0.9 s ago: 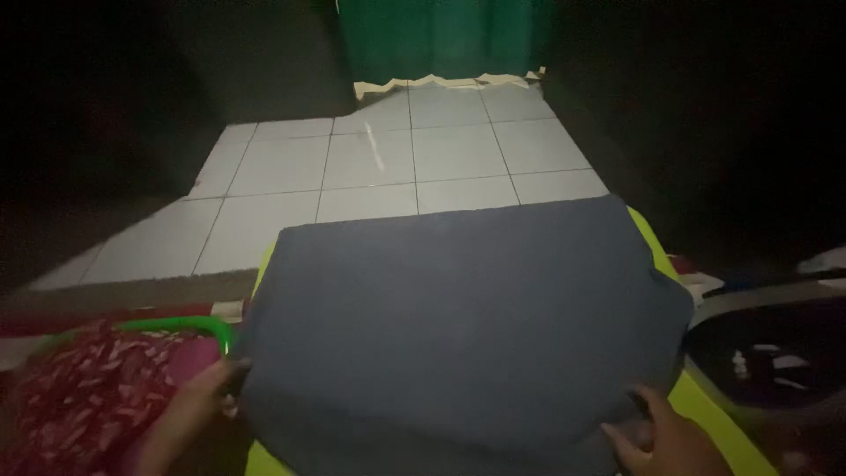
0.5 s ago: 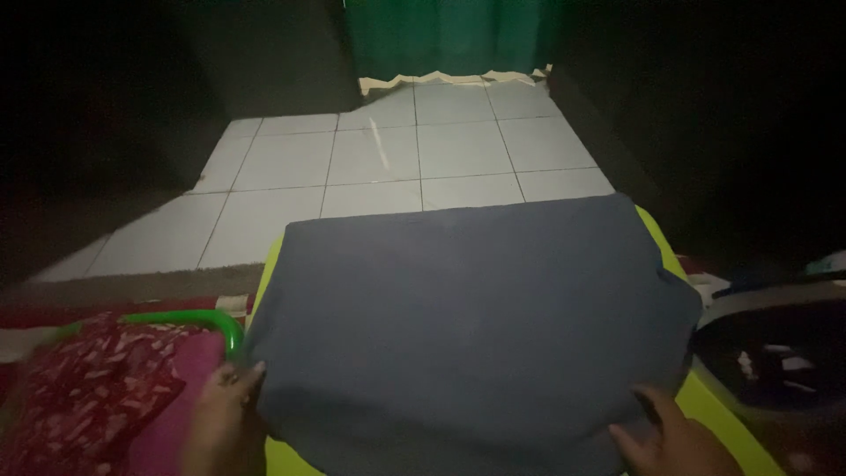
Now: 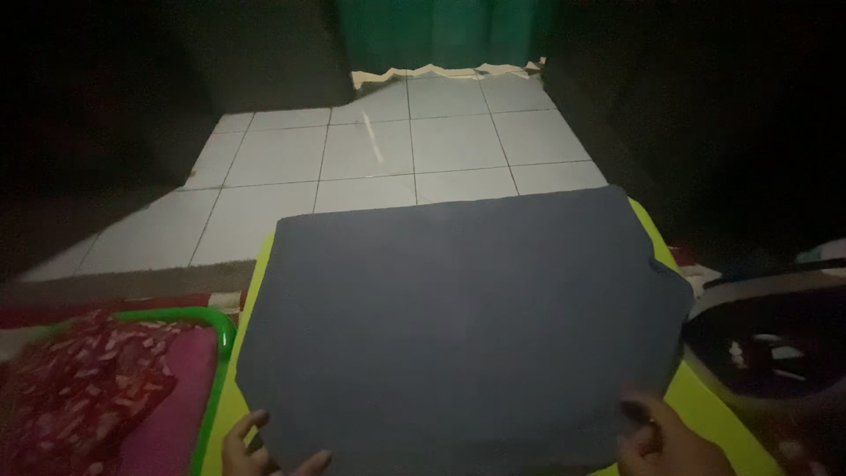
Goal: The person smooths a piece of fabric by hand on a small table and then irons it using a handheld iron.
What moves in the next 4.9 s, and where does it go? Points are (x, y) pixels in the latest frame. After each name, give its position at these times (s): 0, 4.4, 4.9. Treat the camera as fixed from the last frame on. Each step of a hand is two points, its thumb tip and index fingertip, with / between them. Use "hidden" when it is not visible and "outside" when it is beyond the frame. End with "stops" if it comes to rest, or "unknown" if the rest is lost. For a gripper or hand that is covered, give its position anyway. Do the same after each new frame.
gray-blue fabric: (456, 331) (467, 316) (467, 316)
purple and white iron: (769, 346) (820, 342) hidden
left hand: (325, 464)/(260, 415) (643, 402)/(662, 375) (621, 348)/(621, 334)
right hand: (626, 456)/(627, 403) (605, 396)/(600, 409) unknown

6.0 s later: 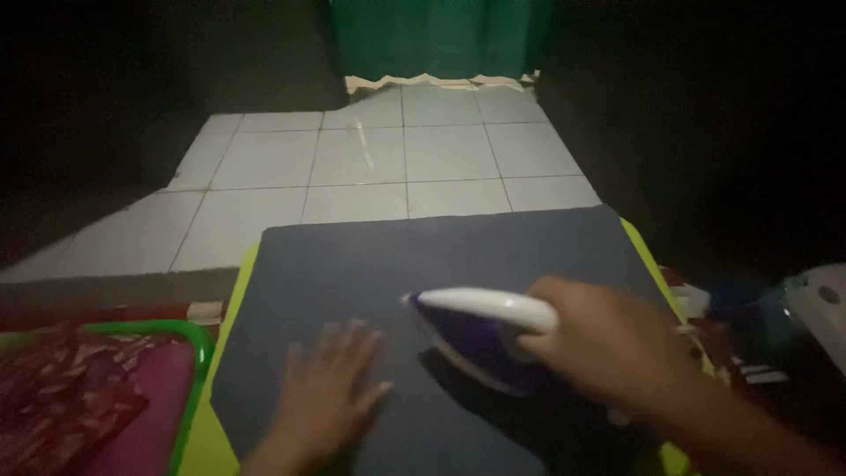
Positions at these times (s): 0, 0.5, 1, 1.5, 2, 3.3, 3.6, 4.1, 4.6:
purple and white iron: (513, 344) (397, 326) (382, 255) (342, 422) (334, 290) (330, 372) (347, 317) (349, 417) (391, 247)
left hand: (393, 391)/(379, 340) (283, 398)/(240, 369) (243, 396)/(230, 365) (214, 381)/(218, 370) (215, 390)/(220, 375) (203, 384)/(203, 378) (229, 379)/(208, 366) (219, 381)/(203, 369) (223, 384)/(211, 370)
right hand: (532, 348)/(533, 319) (358, 317)/(402, 300) (345, 246)/(385, 236) (284, 447)/(344, 399) (286, 279)/(335, 268) (282, 375)/(329, 352) (296, 301)/(344, 286) (299, 424)/(351, 393) (352, 223)/(396, 217)

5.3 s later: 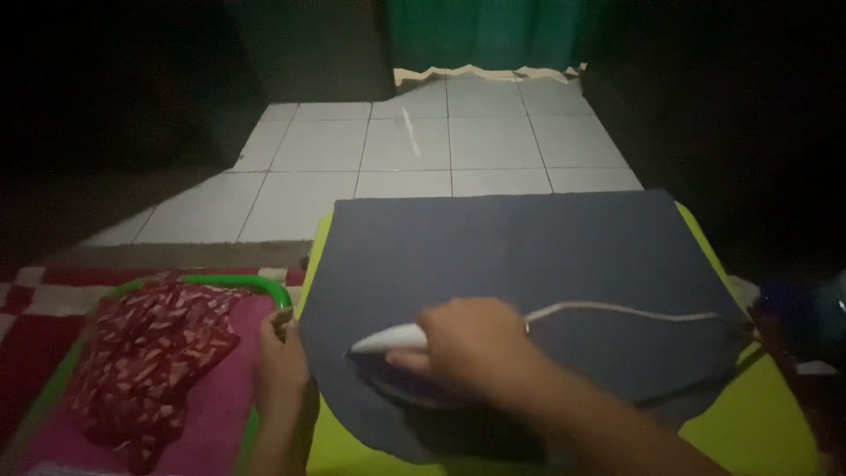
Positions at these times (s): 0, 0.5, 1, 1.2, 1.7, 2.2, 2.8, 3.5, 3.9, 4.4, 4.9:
purple and white iron: (440, 361) (405, 369) (411, 403) (433, 420) (497, 315) (553, 258) (591, 321) (584, 272) (638, 234) (670, 267) (681, 318)
left hand: (289, 324)/(288, 316) (291, 324)/(284, 314) (297, 328)/(280, 321) (293, 328)/(281, 317) (314, 335)/(309, 314) (351, 335)/(327, 306) stops
right hand: (394, 359)/(435, 346) (359, 353)/(404, 343) (365, 396)/(405, 379) (392, 417)/(427, 396) (485, 282)/(515, 265) (543, 217)/(568, 212) (565, 305)/(589, 281) (572, 233)/(596, 231) (628, 201)/(658, 199) (663, 223)/(689, 222) (659, 274)/(663, 265)

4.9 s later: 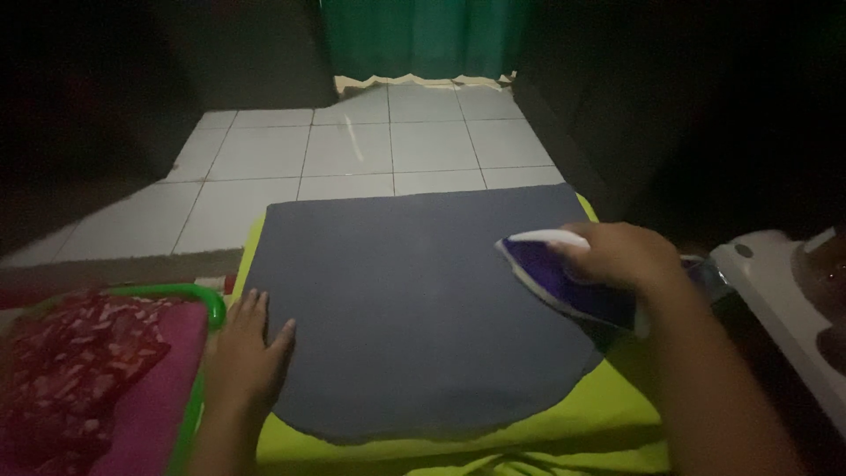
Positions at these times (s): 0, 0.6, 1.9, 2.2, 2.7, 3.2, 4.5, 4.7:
purple and white iron: (579, 278) (549, 340) (475, 321) (448, 298) (395, 364) (385, 318) (368, 351) (365, 368)
left hand: (288, 325)/(259, 299) (290, 327)/(259, 299) (289, 323)/(257, 297) (253, 323)/(236, 305) (241, 320)/(235, 307) (238, 319)/(232, 314) stops
right hand: (557, 241)/(564, 234) (529, 325)/(542, 308) (452, 311)/(482, 298) (419, 278)/(450, 270) (348, 361)/(387, 346) (340, 298)/(379, 298) (321, 337)/(359, 328) (321, 360)/(363, 349)

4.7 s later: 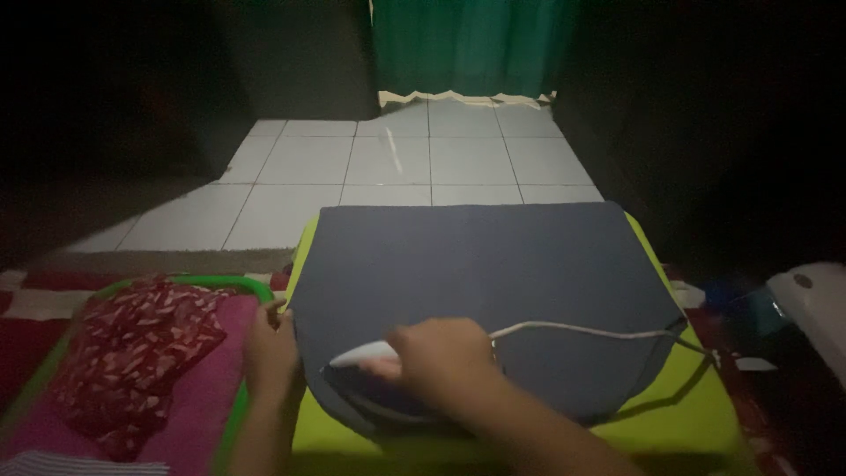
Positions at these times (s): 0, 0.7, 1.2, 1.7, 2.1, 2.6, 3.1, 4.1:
purple and white iron: (410, 377) (399, 385) (403, 322) (409, 362) (410, 344) (411, 326) (400, 307) (379, 280)
right hand: (369, 364)/(408, 357) (348, 375)/(399, 370) (363, 301)/(398, 301) (369, 343)/(405, 340) (372, 318)/(410, 316) (372, 308)/(406, 304) (366, 285)/(403, 284) (340, 265)/(382, 269)

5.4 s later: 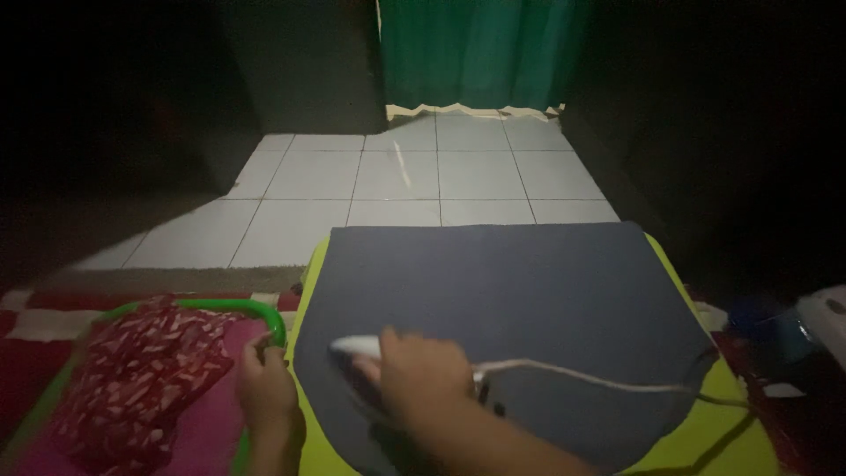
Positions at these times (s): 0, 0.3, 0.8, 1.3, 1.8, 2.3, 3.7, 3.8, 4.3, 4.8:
purple and white iron: (403, 379) (409, 354) (424, 410) (455, 304) (488, 269) (511, 296) (548, 271) (555, 287) (613, 414) (582, 322)
left hand: (270, 348)/(277, 339) (275, 347)/(276, 339) (275, 344)/(278, 336) (341, 354)/(322, 325) (341, 352)/(313, 325) stops
right hand: (357, 364)/(401, 363) (369, 332)/(407, 326) (373, 403)/(417, 395) (425, 273)/(461, 276) (460, 235)/(495, 240) (481, 268)/(503, 271) (525, 232)/(535, 218) (536, 252)/(542, 241) (588, 378)/(588, 351) (561, 277)/(588, 264)

